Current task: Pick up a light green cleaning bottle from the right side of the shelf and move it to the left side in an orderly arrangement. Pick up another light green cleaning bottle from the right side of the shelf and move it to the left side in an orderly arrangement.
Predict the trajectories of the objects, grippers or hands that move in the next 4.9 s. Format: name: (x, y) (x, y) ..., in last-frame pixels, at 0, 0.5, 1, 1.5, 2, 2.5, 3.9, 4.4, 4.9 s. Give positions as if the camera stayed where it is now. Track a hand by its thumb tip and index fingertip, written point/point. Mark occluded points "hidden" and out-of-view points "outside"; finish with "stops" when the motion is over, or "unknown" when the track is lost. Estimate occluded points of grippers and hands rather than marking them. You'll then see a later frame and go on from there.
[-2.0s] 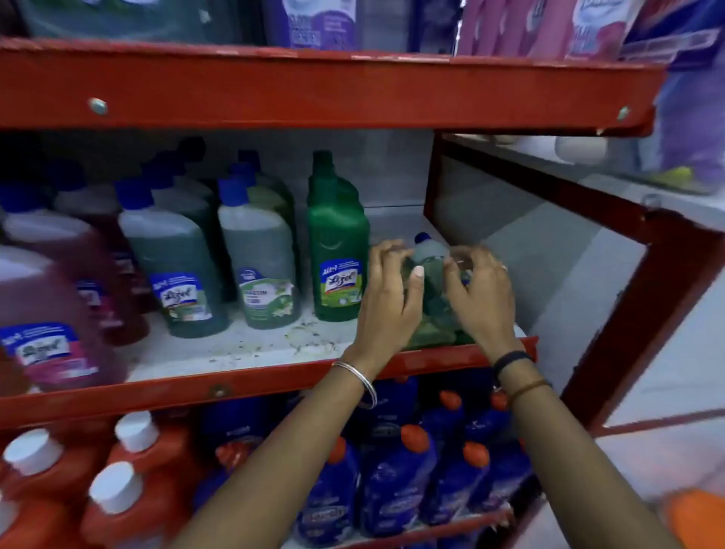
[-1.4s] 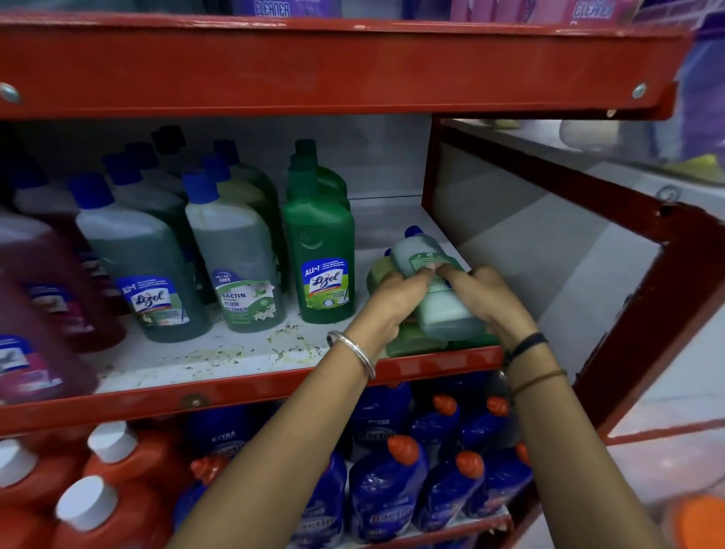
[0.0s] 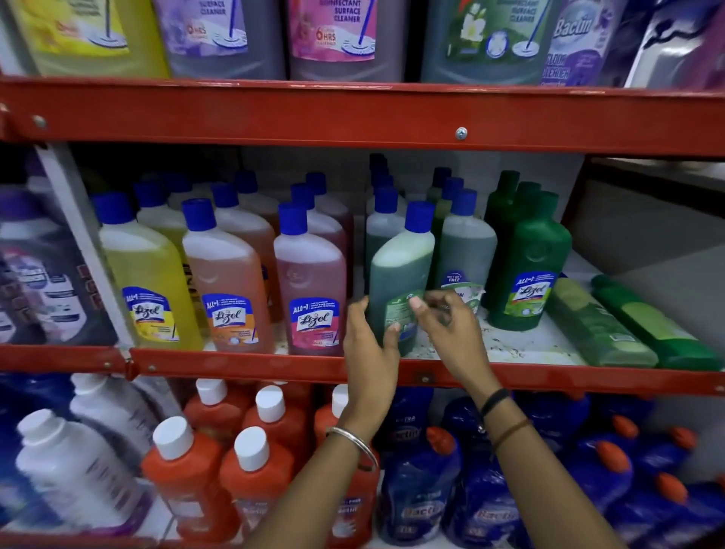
light green Bactin bottle with blue cap: (595, 323) (595, 323) (595, 323) (595, 323) (600, 322) (613, 297) (484, 282) (467, 287) (470, 288)
left hand: (393, 324)/(372, 296) (376, 355)/(374, 300) (398, 353)/(362, 302) (566, 321)/(562, 305) (618, 317)/(601, 320) (612, 323)/(597, 305) (445, 362)/(474, 335) (453, 358)/(434, 301) (569, 316)/(572, 280)
right hand: (409, 300)/(417, 297) (396, 308)/(399, 284) (409, 306)/(409, 290) (614, 316)/(626, 321) (624, 312)/(622, 302) (611, 299)/(608, 297) (473, 312)/(479, 295) (487, 308)/(475, 289) (592, 299)/(587, 293)

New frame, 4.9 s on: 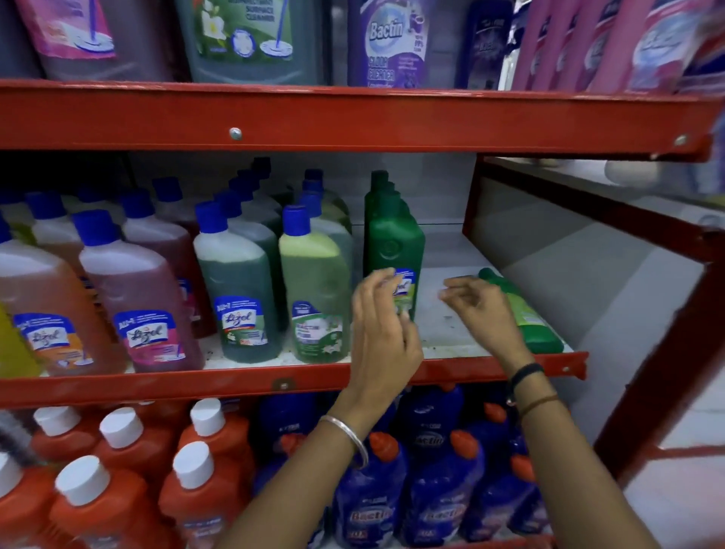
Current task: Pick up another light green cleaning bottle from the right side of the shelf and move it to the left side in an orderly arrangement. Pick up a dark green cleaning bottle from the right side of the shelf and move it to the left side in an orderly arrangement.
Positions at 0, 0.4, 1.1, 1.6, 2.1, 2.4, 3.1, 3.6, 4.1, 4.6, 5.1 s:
dark green Lizol bottle with green cap: (523, 315) (508, 310) (433, 280) (410, 285) (410, 285) (400, 286) (405, 293) stops
left hand: (399, 312)/(398, 276) (499, 307)/(481, 313) (411, 321)/(399, 289) (406, 334)/(384, 307) (385, 362)/(399, 316) (389, 348)/(367, 295) (385, 363)/(367, 288) (306, 321)/(284, 287) (306, 340)/(273, 301) (257, 361)/(234, 313) (240, 360)/(201, 301)
right hand: (440, 293)/(441, 287) (510, 300)/(522, 311) (438, 302)/(444, 281) (424, 309)/(433, 292) (404, 305)/(419, 287) (414, 305)/(405, 287) (432, 308)/(417, 310) (339, 348)/(348, 307) (350, 350)/(349, 309) (306, 366)/(307, 340) (261, 358)/(277, 301)

